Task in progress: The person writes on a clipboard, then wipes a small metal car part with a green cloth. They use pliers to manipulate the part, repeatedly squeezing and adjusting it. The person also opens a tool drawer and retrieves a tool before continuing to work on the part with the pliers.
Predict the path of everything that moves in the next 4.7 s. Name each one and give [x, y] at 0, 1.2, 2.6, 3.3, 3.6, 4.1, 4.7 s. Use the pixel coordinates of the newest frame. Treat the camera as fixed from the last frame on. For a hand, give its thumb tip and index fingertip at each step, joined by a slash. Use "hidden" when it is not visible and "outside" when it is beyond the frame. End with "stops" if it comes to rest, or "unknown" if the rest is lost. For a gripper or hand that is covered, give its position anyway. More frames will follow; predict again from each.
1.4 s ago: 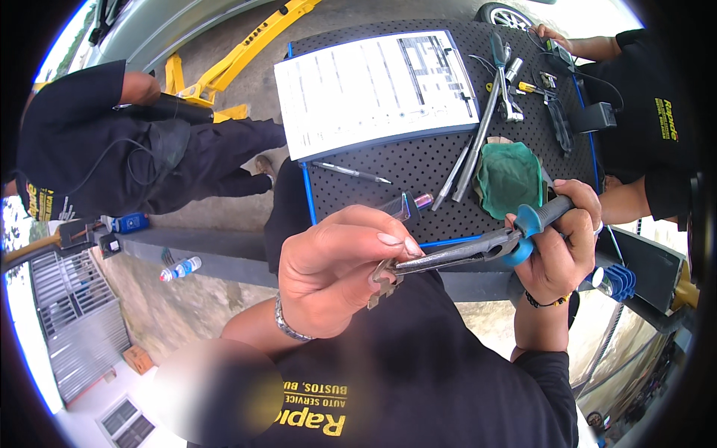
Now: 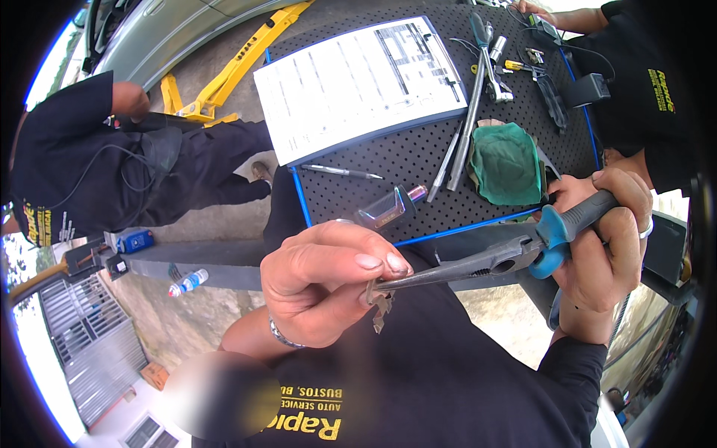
small metal brake clip: [379, 302] [378, 309] [371, 295] [385, 291] [387, 298] [384, 299] [377, 265]
needle-nose pliers with blue-grey handles: [518, 253] [529, 268] [516, 236] [493, 251] [495, 253] [495, 252] [488, 240]
left hand: [369, 288]/[371, 271] [373, 299]/[371, 277] [379, 283]/[352, 262] [392, 288]/[357, 290] [401, 292]/[363, 296] [396, 289]/[359, 292] [359, 278]/[344, 233]
right hand: [549, 240]/[577, 221] [567, 223]/[607, 203] [533, 217]/[565, 196] [498, 243]/[535, 245] [503, 243]/[542, 242] [502, 238]/[542, 238] [506, 245]/[545, 245]

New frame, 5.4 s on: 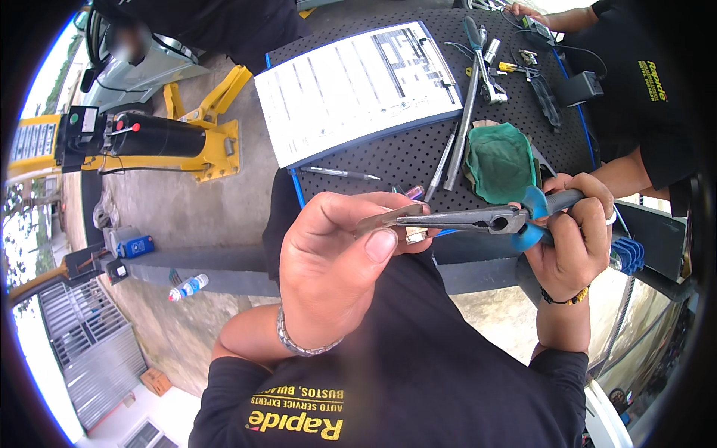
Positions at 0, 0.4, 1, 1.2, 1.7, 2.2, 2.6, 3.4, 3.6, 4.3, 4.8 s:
small metal brake clip: [398, 221] [407, 247] [423, 250] [425, 249] [427, 257] [408, 248] [427, 272] [309, 212] [315, 205] [366, 216] [249, 156]
needle-nose pliers with blue-grey handles: [510, 221] [513, 234] [513, 233] [513, 234] [516, 238] [512, 220] [502, 235] [483, 169] [480, 152] [479, 138] [479, 138]
left hand: [362, 234]/[381, 216] [371, 254]/[391, 264] [383, 250]/[406, 282] [387, 250]/[403, 284] [392, 261]/[409, 291] [411, 289]/[393, 220] [425, 302]/[422, 231] [301, 217]/[300, 184] [307, 214]/[304, 180] [358, 246]/[365, 197] [247, 161]/[258, 150]
right hand: [515, 214]/[555, 221] [525, 216]/[567, 210] [526, 213]/[554, 176] [526, 212]/[553, 180] [536, 206]/[554, 183] [521, 213]/[553, 208] [512, 233]/[548, 229] [494, 207]/[501, 200] [487, 192]/[496, 182] [385, 241]/[393, 203] [259, 169]/[255, 149]

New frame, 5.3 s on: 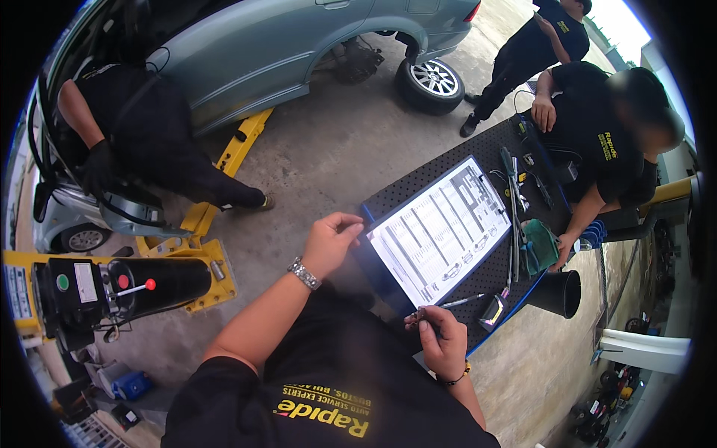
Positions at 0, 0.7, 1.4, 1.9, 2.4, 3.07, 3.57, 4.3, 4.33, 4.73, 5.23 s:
small metal brake clip: [414, 319] [366, 181] [356, 179] [357, 179] [354, 174] [355, 173] [360, 175] [356, 166] [357, 165] [396, 171] [487, 320]
combination pliers with blue-grey handles: hidden hidden hidden hidden [456, 102] [456, 102] [439, 109] [361, 85] [362, 86] [386, 114] [551, 348]
blue tool drawer with screwdrivers and hammer: hidden [427, 193] [409, 166] [425, 167] hidden hidden hidden hidden hidden hidden hidden
blue tool drawer with pliers and hex keys: hidden [433, 178] [433, 178] [437, 176] [408, 157] [396, 145] [396, 145] [402, 133] [404, 135] [451, 129] hidden
left hand: [361, 225]/[358, 219] [392, 219]/[386, 220] [363, 174]/[356, 169] [400, 207]/[400, 188] [372, 142]/[368, 130] [435, 146]/[444, 141] [446, 158]/[454, 161] [343, 113]/[337, 106] [344, 114]/[338, 107] [356, 135]/[364, 125] [461, 356]/[484, 322]
right hand: [423, 318]/[421, 306] [365, 186]/[370, 178] [359, 191]/[366, 175] [360, 192]/[369, 176] [356, 185]/[362, 173] [355, 185]/[364, 172] [360, 187]/[367, 176] [358, 176]/[363, 169] [358, 176]/[363, 170] [403, 186]/[408, 174] [487, 322]/[499, 308]

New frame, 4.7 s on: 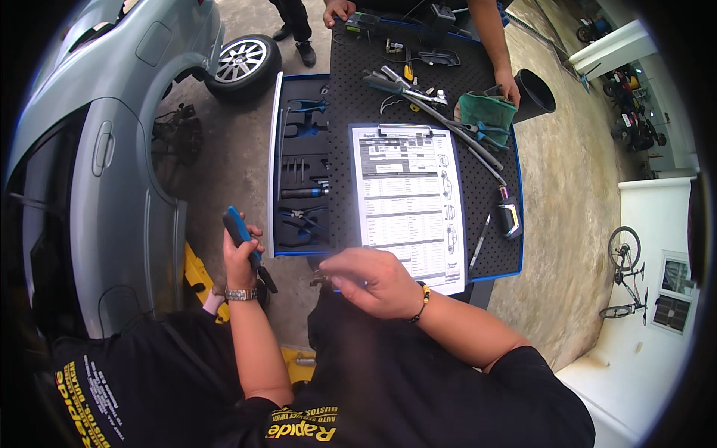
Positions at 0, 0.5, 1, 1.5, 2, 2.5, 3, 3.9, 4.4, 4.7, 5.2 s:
small metal brake clip: [320, 277] [514, 270] [511, 261] [539, 235] [558, 245] [572, 230] [585, 222] [579, 218] [566, 225] [569, 237] [539, 253]
combination pliers with blue-grey handles: [248, 249] [588, 314] [613, 308] [624, 233] [605, 213] [582, 140] [576, 138] [654, 188] [684, 199] [685, 211] [686, 224]
left hand: [252, 240]/[245, 218] [517, 317]/[513, 276] [534, 280]/[512, 258] [557, 243]/[536, 229] [560, 249]/[551, 249] [572, 239]/[568, 224] [582, 226]/[586, 210] [582, 227]/[579, 212] [571, 239]/[560, 219] [574, 244]/[567, 230] [546, 241]/[533, 236]
right hand: [340, 279]/[330, 263] [515, 268]/[516, 255] [526, 312]/[531, 291] [556, 235]/[546, 215] [606, 202]/[595, 189] [637, 140]/[628, 118] [642, 127]/[628, 95] [603, 110]/[582, 91] [599, 123]/[591, 114] [632, 151]/[617, 163] [608, 218]/[609, 210]

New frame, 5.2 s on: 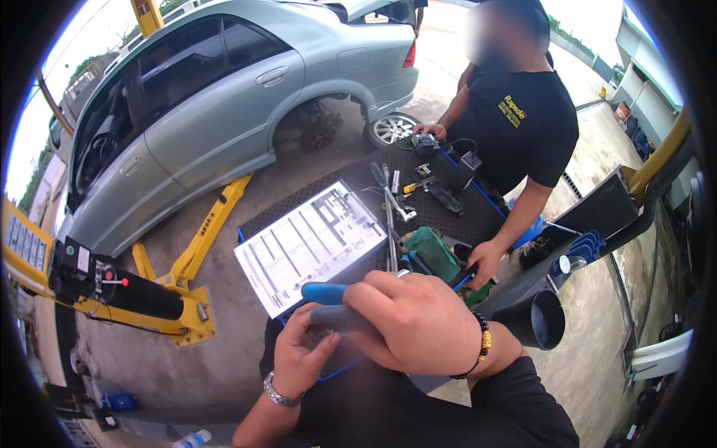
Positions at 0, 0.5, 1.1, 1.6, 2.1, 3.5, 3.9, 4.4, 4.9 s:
small metal brake clip: [318, 334] [329, 338] [322, 348] [325, 346] [318, 352] [337, 348] [334, 332] stops
combination pliers with blue-grey handles: [338, 310] [379, 369] [378, 298] [401, 308] [405, 303] [402, 313] [404, 303] [418, 293] [441, 297]
left hand: [336, 340]/[327, 314] [345, 347]/[339, 321] [330, 376]/[306, 327] [342, 374]/[307, 331] [337, 352]/[299, 353] [344, 339]/[360, 366] [360, 353]/[314, 340] [350, 361]/[321, 308] [350, 367]/[323, 311]
right hand: [362, 331]/[360, 308] [365, 407]/[398, 381] [426, 277]/[431, 283] [504, 256]/[484, 289] [501, 235]/[474, 267] [518, 251]/[485, 280] [518, 256]/[493, 284] [522, 251]/[505, 267] [548, 285]/[518, 267]

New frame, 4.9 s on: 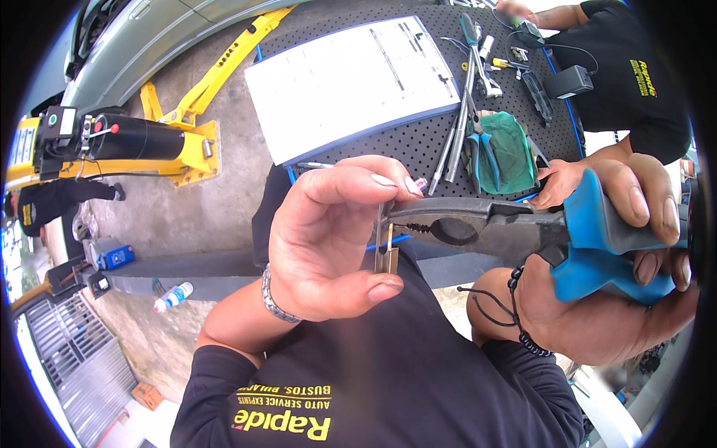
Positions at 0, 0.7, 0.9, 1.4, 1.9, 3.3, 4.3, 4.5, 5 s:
small metal brake clip: [385, 239] [378, 247] [370, 251] [362, 250] [372, 258] [380, 289] [397, 271] [397, 270] [393, 251]
combination pliers with blue-grey handles: [543, 231] [550, 231] [548, 234] [519, 252] [524, 265] [534, 286] [533, 275] [532, 273] [559, 266]
left hand: [391, 301]/[381, 188] [378, 314]/[378, 199] [370, 316]/[371, 202] [348, 303]/[366, 205] [356, 311]/[377, 216] [338, 312]/[406, 246] [370, 288]/[418, 228] [371, 291]/[417, 230] [359, 278]/[405, 200]
right hand: [657, 317]/[658, 276] [680, 291]/[656, 264] [671, 312]/[655, 269] [650, 376]/[688, 270] unknown

